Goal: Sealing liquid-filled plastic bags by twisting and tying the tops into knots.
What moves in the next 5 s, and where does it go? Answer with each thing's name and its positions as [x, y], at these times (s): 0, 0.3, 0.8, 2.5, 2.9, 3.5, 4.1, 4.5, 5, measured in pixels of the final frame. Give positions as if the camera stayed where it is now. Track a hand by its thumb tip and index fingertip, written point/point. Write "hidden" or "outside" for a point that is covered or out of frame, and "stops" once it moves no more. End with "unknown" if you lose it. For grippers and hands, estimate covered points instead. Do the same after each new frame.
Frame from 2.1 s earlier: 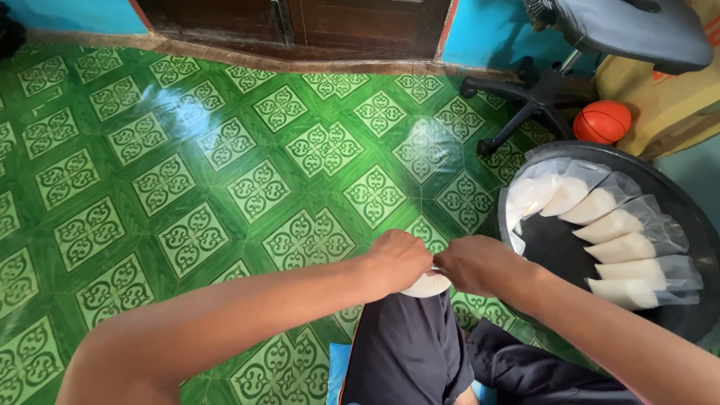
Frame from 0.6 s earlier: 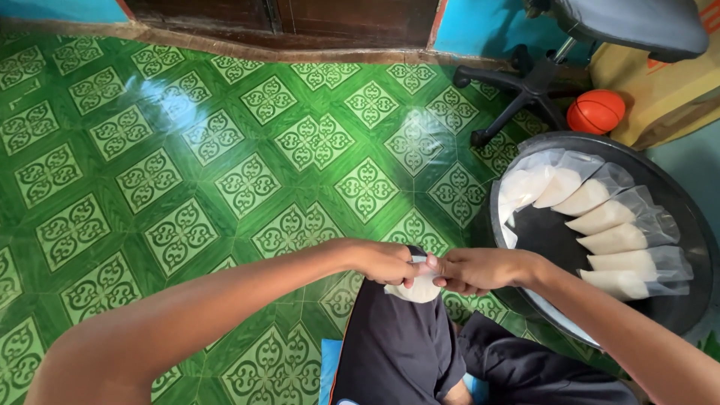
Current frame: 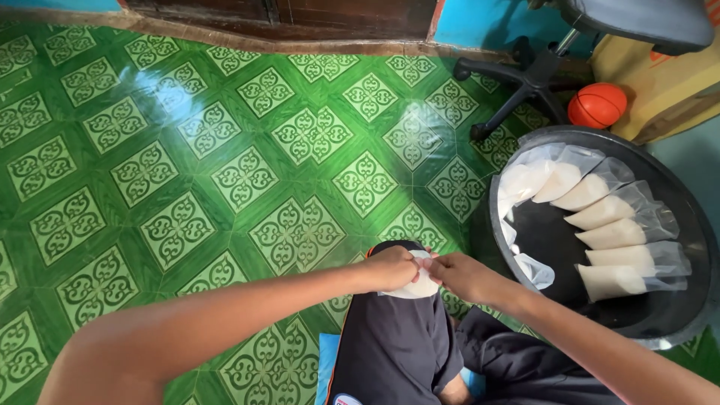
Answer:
plastic bag of white liquid: [415, 282] [420, 285] [416, 282] [666, 373] [579, 323] [475, 265] [456, 277] [454, 283] [414, 270]
left hand: [415, 272]/[415, 286] [413, 275]/[414, 281] [414, 274]/[413, 283] [660, 359]/[635, 350] [606, 379]/[595, 381] [462, 254]/[433, 244] [474, 253]/[432, 252] [458, 267]/[439, 279] [409, 261]/[405, 275]
right hand: [426, 260]/[439, 286] [427, 268]/[436, 290] [426, 269]/[435, 288] [546, 355]/[552, 334] [611, 357]/[595, 356] [507, 240]/[505, 238] [477, 250]/[477, 249] [472, 263]/[478, 277] [426, 265]/[434, 281]

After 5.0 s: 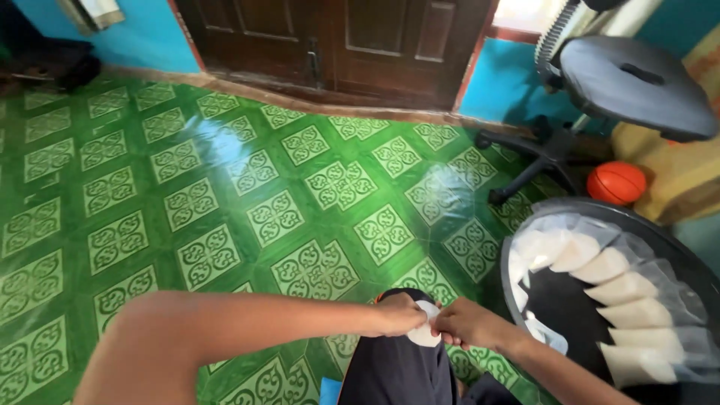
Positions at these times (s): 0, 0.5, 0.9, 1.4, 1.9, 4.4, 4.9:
plastic bag of white liquid: [424, 328] [417, 322] [370, 319] [325, 360] [308, 375] hidden [436, 295]
left hand: [420, 319]/[415, 334] [415, 306]/[407, 316] [375, 303]/[365, 321] [314, 347]/[318, 363] [300, 356]/[300, 379] [442, 387]/[416, 383] [426, 283]/[403, 294]
right hand: [436, 324]/[442, 342] [427, 311]/[428, 330] [386, 304]/[386, 325] [344, 340]/[353, 364] [330, 346]/[342, 373] [463, 372]/[475, 379] [464, 281]/[472, 288]

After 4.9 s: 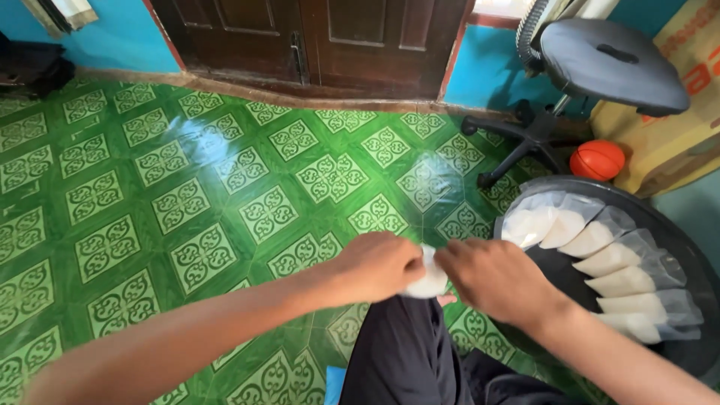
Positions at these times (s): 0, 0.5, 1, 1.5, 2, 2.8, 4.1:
plastic bag of white liquid: [426, 279] [423, 297] [417, 311] [417, 312] [416, 313] [403, 307] [404, 308]
left hand: [416, 268]/[394, 280] [426, 287]/[404, 296] [418, 298]/[420, 293] [407, 295]/[423, 296] [405, 293]/[400, 309] [393, 294]/[401, 301] [402, 296]/[402, 292]
right hand: [453, 263]/[460, 269] [432, 277]/[440, 298] [425, 298]/[428, 308] [435, 301]/[435, 320] [441, 303]/[437, 315] [430, 291]/[412, 300] [415, 292]/[413, 284]

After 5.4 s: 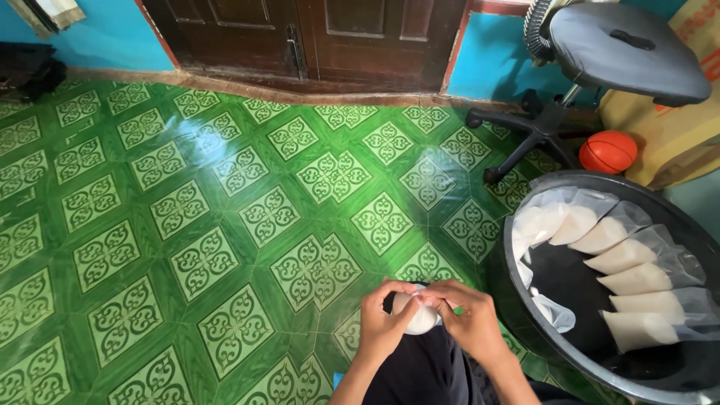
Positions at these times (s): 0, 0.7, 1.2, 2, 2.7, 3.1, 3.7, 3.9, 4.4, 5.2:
left hand: [417, 302]/[414, 292] [415, 297]/[421, 280] [417, 298]/[414, 293] [409, 297]/[406, 294] [418, 302]/[424, 295] [417, 304]/[410, 301] [415, 306]/[405, 305] [411, 303]/[406, 300] [420, 301]/[413, 299] [422, 305]/[414, 302]
right hand: [434, 305]/[421, 294] [419, 307]/[424, 306] [431, 309]/[429, 296] [440, 318]/[431, 303] [431, 313]/[431, 306] [440, 319]/[430, 314] [440, 325]/[435, 315] [434, 322]/[429, 313] [421, 323]/[426, 321] [421, 325]/[427, 325]

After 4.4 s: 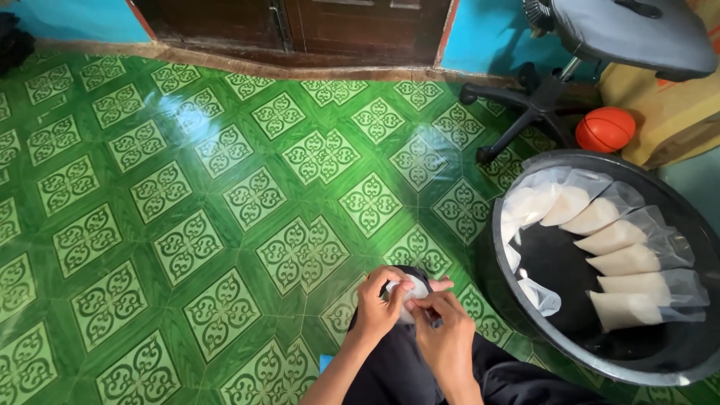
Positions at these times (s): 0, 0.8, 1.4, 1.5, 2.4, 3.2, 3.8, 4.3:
plastic bag of white liquid: [409, 300] [406, 300] [404, 299] [403, 298] [408, 306] [413, 313] [418, 316] [418, 309]
left hand: [410, 285]/[403, 283] [412, 289]/[404, 286] [398, 284]/[389, 283] [391, 283]/[384, 282] [415, 294]/[399, 280] [417, 304]/[418, 300] [417, 300]/[418, 293] [420, 302]/[419, 283]
right hand: [411, 307]/[415, 305] [411, 309]/[417, 309] [431, 303]/[421, 298] [429, 303]/[420, 299] [420, 295]/[416, 287] [427, 297]/[419, 288] [439, 316]/[426, 303] [428, 312]/[431, 302]

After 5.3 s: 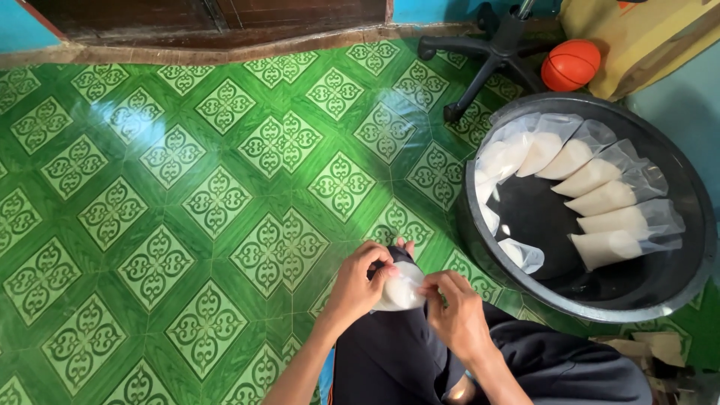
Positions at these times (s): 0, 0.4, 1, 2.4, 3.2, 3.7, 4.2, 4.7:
plastic bag of white liquid: [399, 288] [403, 287] [406, 290] [546, 288] [454, 238] [388, 184] [364, 150] [337, 152]
left hand: [393, 271]/[390, 266] [404, 274]/[394, 267] [397, 281]/[387, 253] [544, 334]/[522, 282] [401, 237]/[391, 225] [385, 273]/[367, 250] [370, 264]/[373, 257] [383, 267]/[381, 260]
right hand: [431, 294]/[423, 287] [417, 283]/[418, 277] [430, 289]/[427, 289] [584, 314]/[564, 261] [476, 231]/[453, 223] [381, 193]/[398, 178] [348, 162]/[354, 145] [326, 163]/[335, 141]

